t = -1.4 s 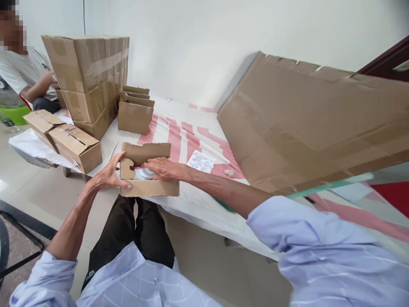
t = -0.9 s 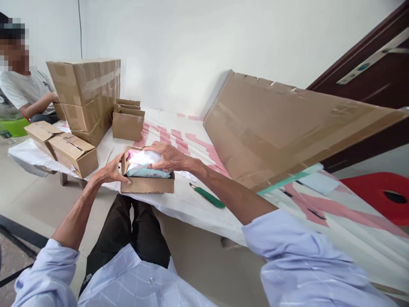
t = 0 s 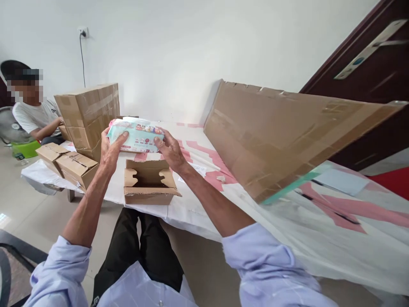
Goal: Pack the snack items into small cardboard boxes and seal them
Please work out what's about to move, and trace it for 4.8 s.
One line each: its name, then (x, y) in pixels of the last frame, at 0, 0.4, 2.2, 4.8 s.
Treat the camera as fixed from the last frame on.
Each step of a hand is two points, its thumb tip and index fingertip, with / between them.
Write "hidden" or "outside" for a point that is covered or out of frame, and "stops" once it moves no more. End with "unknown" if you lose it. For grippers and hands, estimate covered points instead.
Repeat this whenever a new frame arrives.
open small cardboard box: (150, 183) (150, 183) (131, 154) (130, 137)
light blue snack packet: (135, 136) (134, 150) hidden hidden
taped small cardboard box: (78, 169) (78, 169) (78, 169) (86, 172)
left hand: (124, 132)/(113, 125) (128, 143)/(124, 147) (138, 165)/(134, 168) (85, 173)/(74, 167)
right hand: (155, 137)/(150, 129) (143, 142)/(145, 151) (146, 144)/(146, 146) (209, 212)/(203, 201)

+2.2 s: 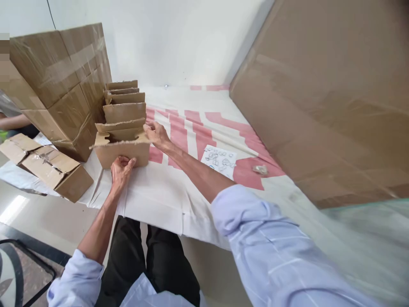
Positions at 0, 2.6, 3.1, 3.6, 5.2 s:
open small cardboard box: (123, 145) (123, 113) stops
taped small cardboard box: (59, 173) (66, 175) (78, 177) (132, 198) (124, 182)
green utility knife: hidden (241, 216) (241, 214) (243, 210) (262, 211)
left hand: (135, 158)/(130, 163) (60, 181)/(46, 172) (52, 170)/(50, 170) (101, 218)/(106, 186) (103, 199)/(105, 183)
right hand: (145, 127)/(145, 129) (240, 226)/(231, 208) (240, 223)/(232, 208) (240, 217)/(238, 209) (159, 189)/(152, 183)

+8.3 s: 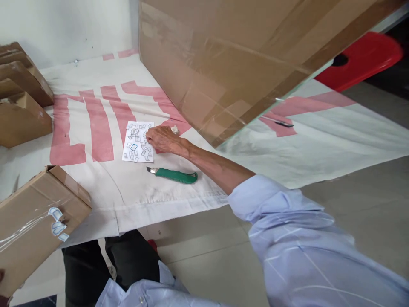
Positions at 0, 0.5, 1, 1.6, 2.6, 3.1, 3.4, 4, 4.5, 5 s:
taped small cardboard box: hidden hidden (29, 228) (36, 226) (48, 220) (48, 220) (42, 222) (30, 226) (35, 224) (40, 223)
small white sticker: hidden hidden (69, 232) (73, 234) (70, 239) (70, 240) (68, 240) (84, 219) (148, 167) (145, 169)
right hand: (153, 139)/(151, 144) (135, 165)/(132, 164) (160, 174)/(155, 171) (132, 187)/(128, 188) (71, 241)/(67, 244) (72, 239)/(67, 242) (69, 236)/(68, 245) (92, 211)/(92, 223) (150, 168)/(150, 171) (150, 170)/(147, 171)

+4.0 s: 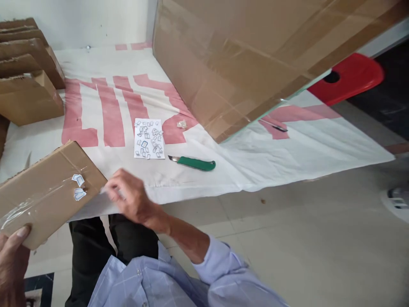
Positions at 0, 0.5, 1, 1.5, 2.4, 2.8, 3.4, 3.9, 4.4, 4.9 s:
taped small cardboard box: (48, 194) (51, 195) (53, 195) (56, 195) (55, 198) (55, 198) (47, 202) (47, 209) (52, 208) (53, 212)
small white sticker: (104, 189) (157, 154) (154, 156) hidden hidden hidden hidden hidden hidden hidden
small white sticker: hidden hidden hidden hidden (85, 179) (93, 189) (41, 234) (43, 241) (42, 244) (51, 260)
right hand: (111, 184)/(110, 194) (160, 155)/(159, 158) (158, 157)/(155, 158) (145, 157)/(143, 159) (88, 183)/(84, 188) (95, 173)/(102, 181) (55, 260)/(54, 272) (49, 266)/(58, 267) (49, 269)/(56, 271) (61, 284)/(66, 289)

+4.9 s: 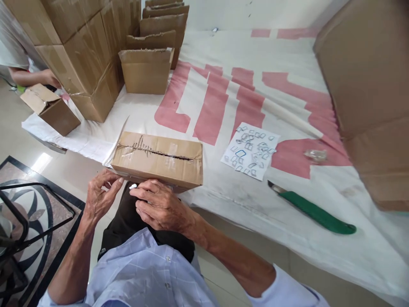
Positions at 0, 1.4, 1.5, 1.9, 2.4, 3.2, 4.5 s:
small white sticker: (133, 187) (148, 204) (152, 202) (162, 198) (184, 197) (311, 160) (243, 168)
left hand: (123, 179)/(124, 184) (151, 203)/(148, 207) (152, 204)/(149, 207) (163, 201)/(156, 203) (180, 198)/(167, 194) (238, 178)/(239, 162) (217, 194)/(221, 178)
right hand: (137, 206)/(137, 211) (148, 206)/(147, 209) (145, 211)/(148, 208) (165, 202)/(160, 200) (184, 213)/(179, 199) (310, 160)/(298, 163) (243, 165)/(243, 173)

